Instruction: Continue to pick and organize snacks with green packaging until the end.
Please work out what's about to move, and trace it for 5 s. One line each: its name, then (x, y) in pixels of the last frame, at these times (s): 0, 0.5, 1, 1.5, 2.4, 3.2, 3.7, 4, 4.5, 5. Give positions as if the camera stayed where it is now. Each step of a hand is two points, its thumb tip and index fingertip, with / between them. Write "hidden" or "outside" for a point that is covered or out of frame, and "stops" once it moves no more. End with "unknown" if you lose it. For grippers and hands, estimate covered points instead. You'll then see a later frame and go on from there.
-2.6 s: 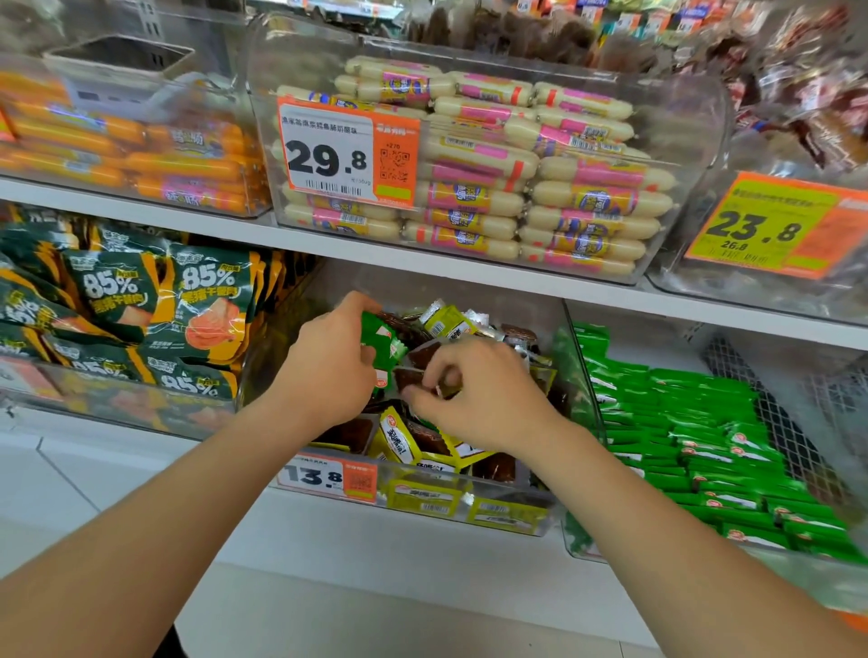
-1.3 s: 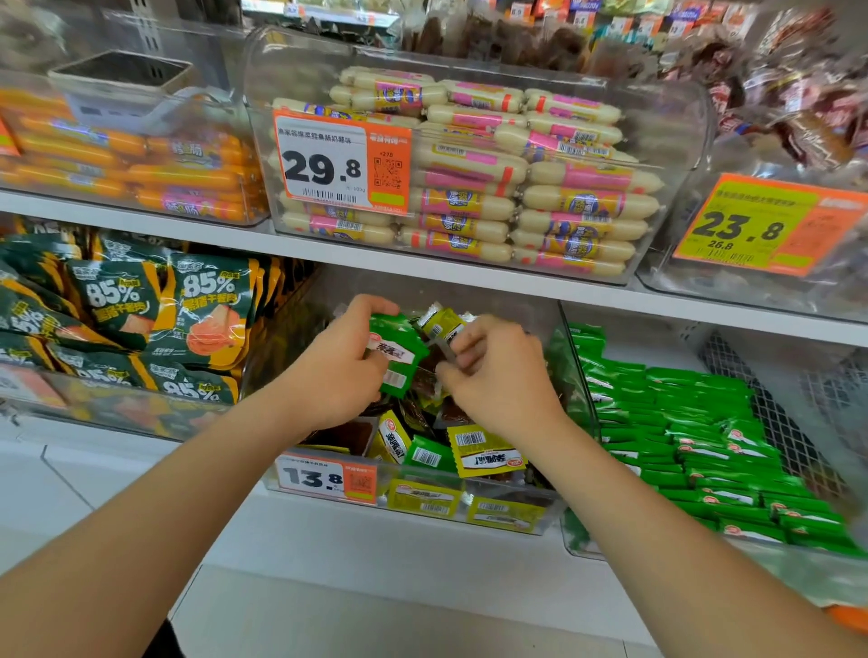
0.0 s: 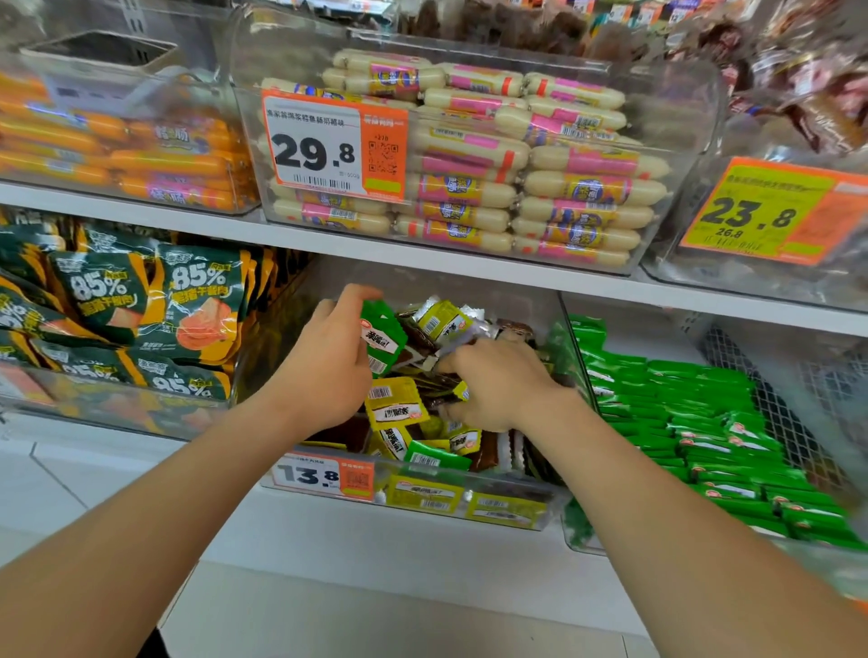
small bunch of green snack packets: (381, 336) (368, 320) (450, 344) (510, 337) (692, 378) (623, 485) stops
green snack packet: (434, 459) (434, 459) (434, 459) (434, 459) (434, 459) (434, 459) (434, 459) (434, 459) (434, 459) (423, 384)
left hand: (355, 343)/(378, 290) (342, 340)/(372, 278) (435, 350)/(447, 307) (517, 365)/(522, 318) (590, 406)/(612, 382) (473, 399)/(461, 357) (425, 419)/(429, 370) (389, 364)/(394, 362) (402, 368)/(411, 344) (424, 378)/(413, 377)
right hand: (437, 407)/(433, 366) (448, 377)/(457, 366) (443, 350)/(450, 289) (504, 342)/(528, 307) (706, 391)/(706, 349) (649, 431)/(625, 414) (490, 478)/(481, 341) (449, 445)/(445, 356) (450, 381)/(478, 364) (503, 401)/(462, 336)

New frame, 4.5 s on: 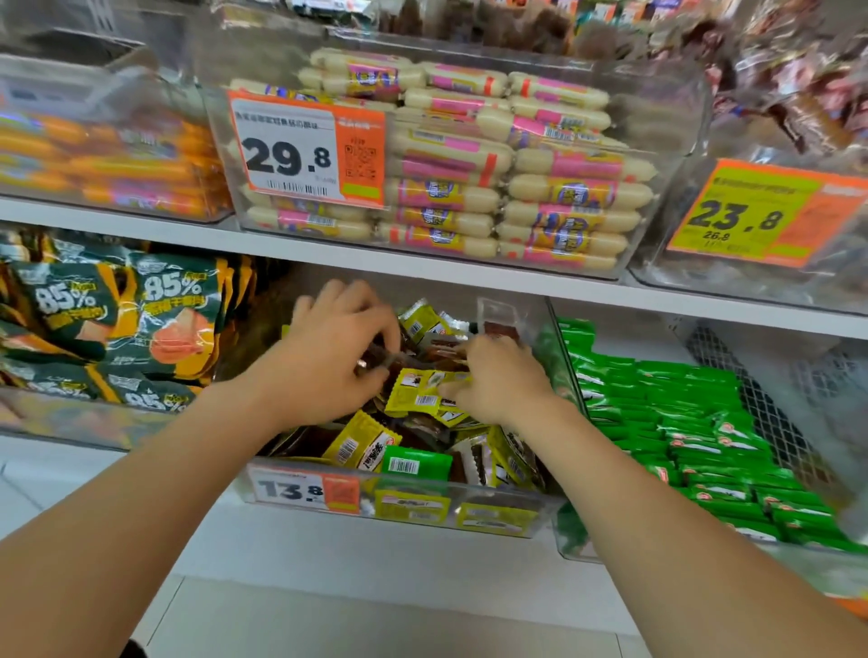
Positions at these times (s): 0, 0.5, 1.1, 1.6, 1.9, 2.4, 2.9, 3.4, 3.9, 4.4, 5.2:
small bunch of green snack packets: (614, 491) (614, 491) (614, 491) (614, 491) (614, 491) (614, 491) (614, 491) (639, 488) (648, 497) stops
green snack packet: (415, 464) (409, 394) (504, 365) (641, 430) (669, 388) (614, 345) (619, 348) (619, 348) hidden hidden hidden
green snack packet: hidden hidden hidden hidden hidden hidden hidden (656, 451) (630, 362) (626, 360) (620, 357)
left hand: (388, 377)/(396, 352) (410, 387)/(399, 387) (454, 335)/(462, 319) (552, 462)/(549, 431) (534, 448)/(548, 418) (567, 372)/(562, 361) (592, 377)/(588, 363) (644, 496)/(633, 468) (613, 404)/(615, 401) (497, 402)/(457, 379) (394, 380)/(418, 337)
right hand: (438, 388)/(467, 370) (492, 408)/(449, 342) (513, 359)/(511, 338) (652, 416)/(652, 412) (687, 386)/(694, 377) (642, 352)/(630, 333) (648, 363)/(637, 333) (680, 427)/(657, 411) (669, 364)/(661, 361) (627, 345)/(610, 345) (430, 445)/(441, 407)

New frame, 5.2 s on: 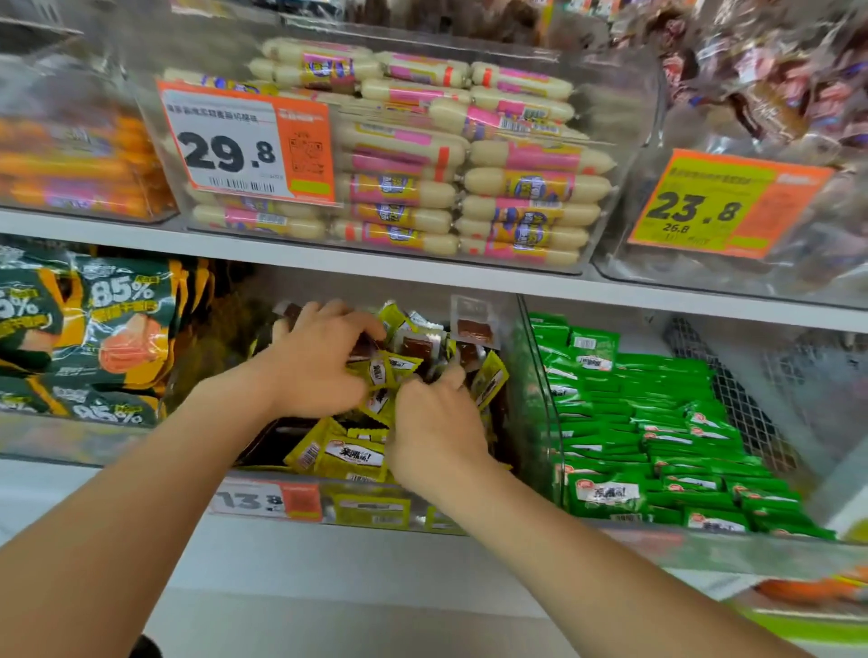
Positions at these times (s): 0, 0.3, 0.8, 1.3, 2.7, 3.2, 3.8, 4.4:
left hand: (362, 382)/(387, 337) (410, 327)/(425, 333) (382, 356)/(395, 355) (363, 355)/(354, 373) (358, 425)/(364, 366) (356, 378)/(388, 360) (393, 383)/(388, 367) (395, 396)/(383, 363)
right hand: (400, 447)/(413, 408) (341, 446)/(338, 424) (436, 412)/(449, 384) (447, 429)/(431, 390) (487, 381)/(493, 340) (455, 404)/(447, 397) (455, 396)/(456, 373) (437, 390)/(436, 373)

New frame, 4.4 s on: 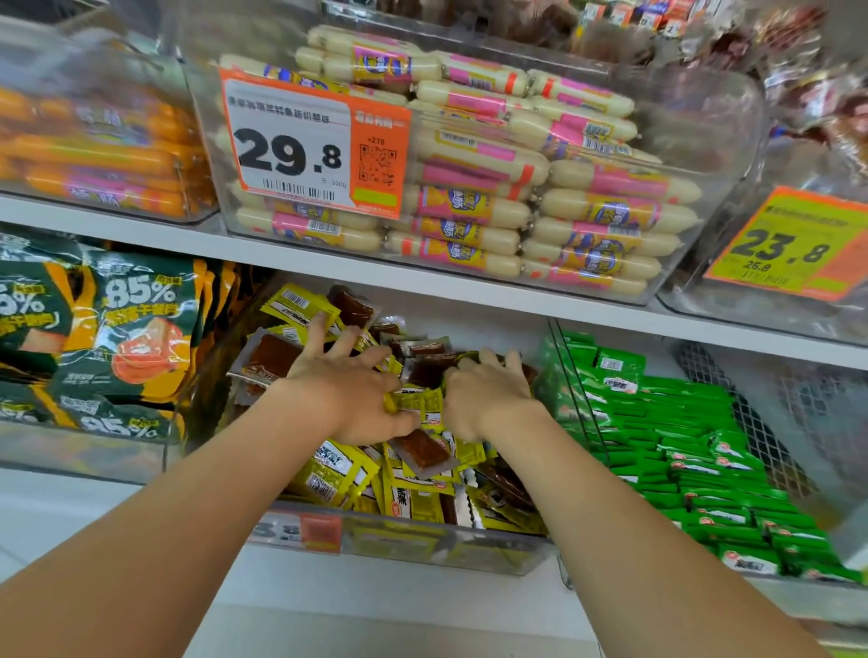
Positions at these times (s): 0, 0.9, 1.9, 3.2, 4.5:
left hand: (423, 414)/(404, 374) (424, 441)/(414, 342) (399, 404)/(357, 442) (485, 469)/(511, 398) (402, 427)/(402, 391)
right hand: (460, 406)/(457, 387) (433, 418)/(436, 392) (450, 455)/(498, 500) (572, 355)/(527, 390) (463, 415)/(427, 408)

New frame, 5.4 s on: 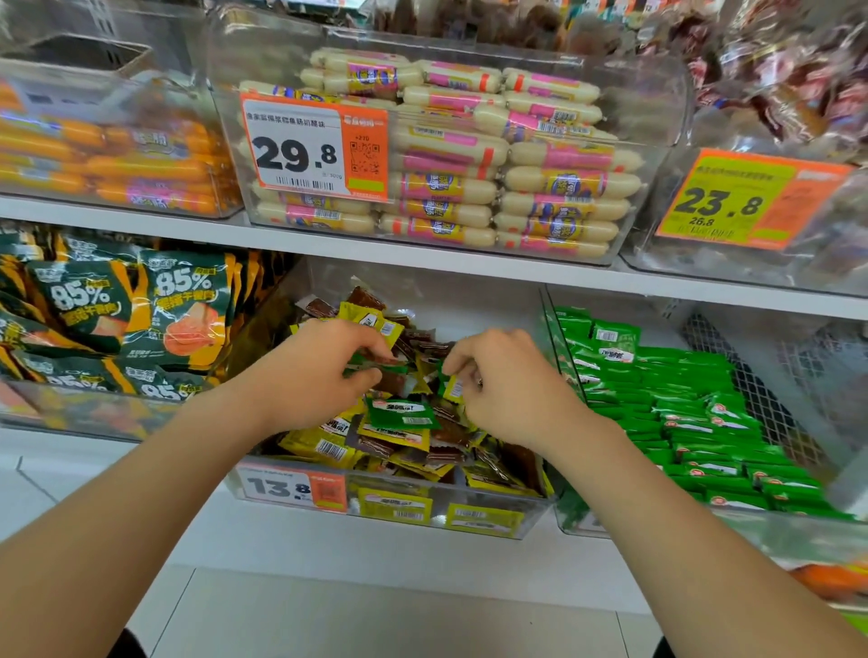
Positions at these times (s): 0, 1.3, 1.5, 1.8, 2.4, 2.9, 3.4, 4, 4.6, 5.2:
stack of green snack packets: (369, 362) hidden hidden (363, 382) (390, 381) (371, 371) (387, 361) (452, 328) (509, 344) (530, 334)
green snack packet: hidden hidden hidden hidden hidden hidden (435, 342) (468, 324) hidden hidden
clear-backed brown snack packet: hidden (390, 363) (382, 338) (398, 361) hidden hidden hidden hidden hidden hidden
left hand: (386, 369)/(397, 362) (379, 327)/(376, 351) (366, 309)/(365, 331) (377, 334)/(386, 363) (422, 377)/(406, 345) (385, 345)/(376, 331) (380, 333)/(391, 324) (448, 302)/(461, 295) (442, 383)/(417, 372) (514, 432)/(445, 405)
right hand: (470, 390)/(446, 371) (472, 390)/(463, 381) (478, 386)/(462, 377) (495, 379)/(476, 361) (503, 396)/(476, 384) (492, 370)/(472, 375) (453, 320)/(459, 322) (447, 336)/(437, 325) (514, 346)/(513, 322) (533, 337)/(536, 315)

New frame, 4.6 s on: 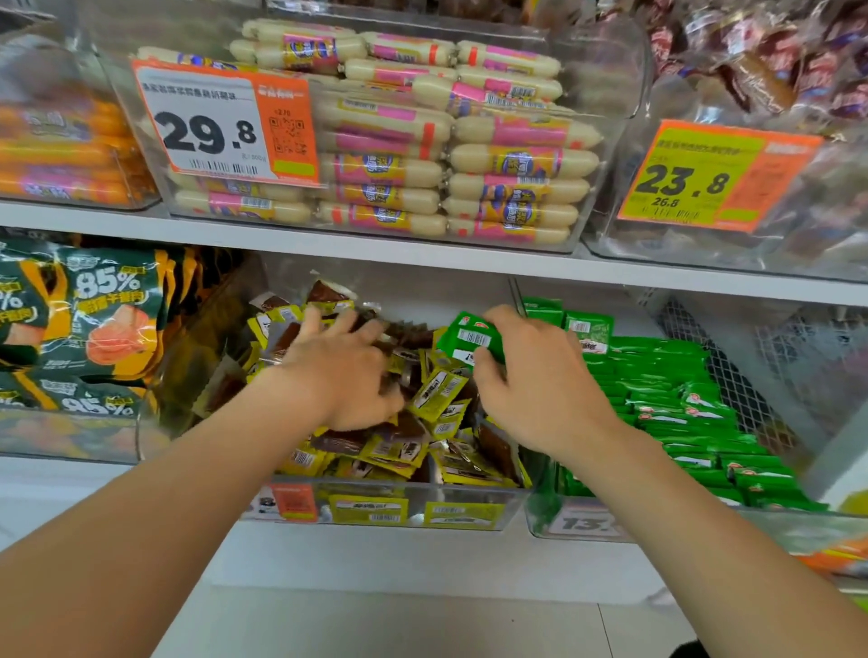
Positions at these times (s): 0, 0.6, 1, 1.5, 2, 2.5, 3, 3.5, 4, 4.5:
stack of green snack packets: (471, 341) (493, 328) (497, 329) (495, 329) (495, 332) (480, 342) (468, 359) (454, 329) (421, 333) (577, 329)
green snack packet: hidden hidden hidden hidden hidden hidden hidden (367, 356) (397, 318) hidden
left hand: (403, 383)/(380, 372) (480, 432)/(411, 405) (392, 348)/(388, 304) (443, 411)/(417, 427) (432, 439)/(416, 406) (422, 503)/(402, 434) (373, 460)/(410, 427) (364, 351)/(383, 338) (386, 357)/(404, 317) (458, 345)/(485, 325)
right hand: (475, 342)/(475, 317) (495, 332)/(499, 308) (495, 333)/(498, 309) (495, 334)/(498, 311) (494, 337)/(495, 313) (479, 346)/(479, 321) (467, 363)/(466, 335) (456, 323)/(445, 318) (429, 334)/(422, 290) (584, 340)/(579, 299)

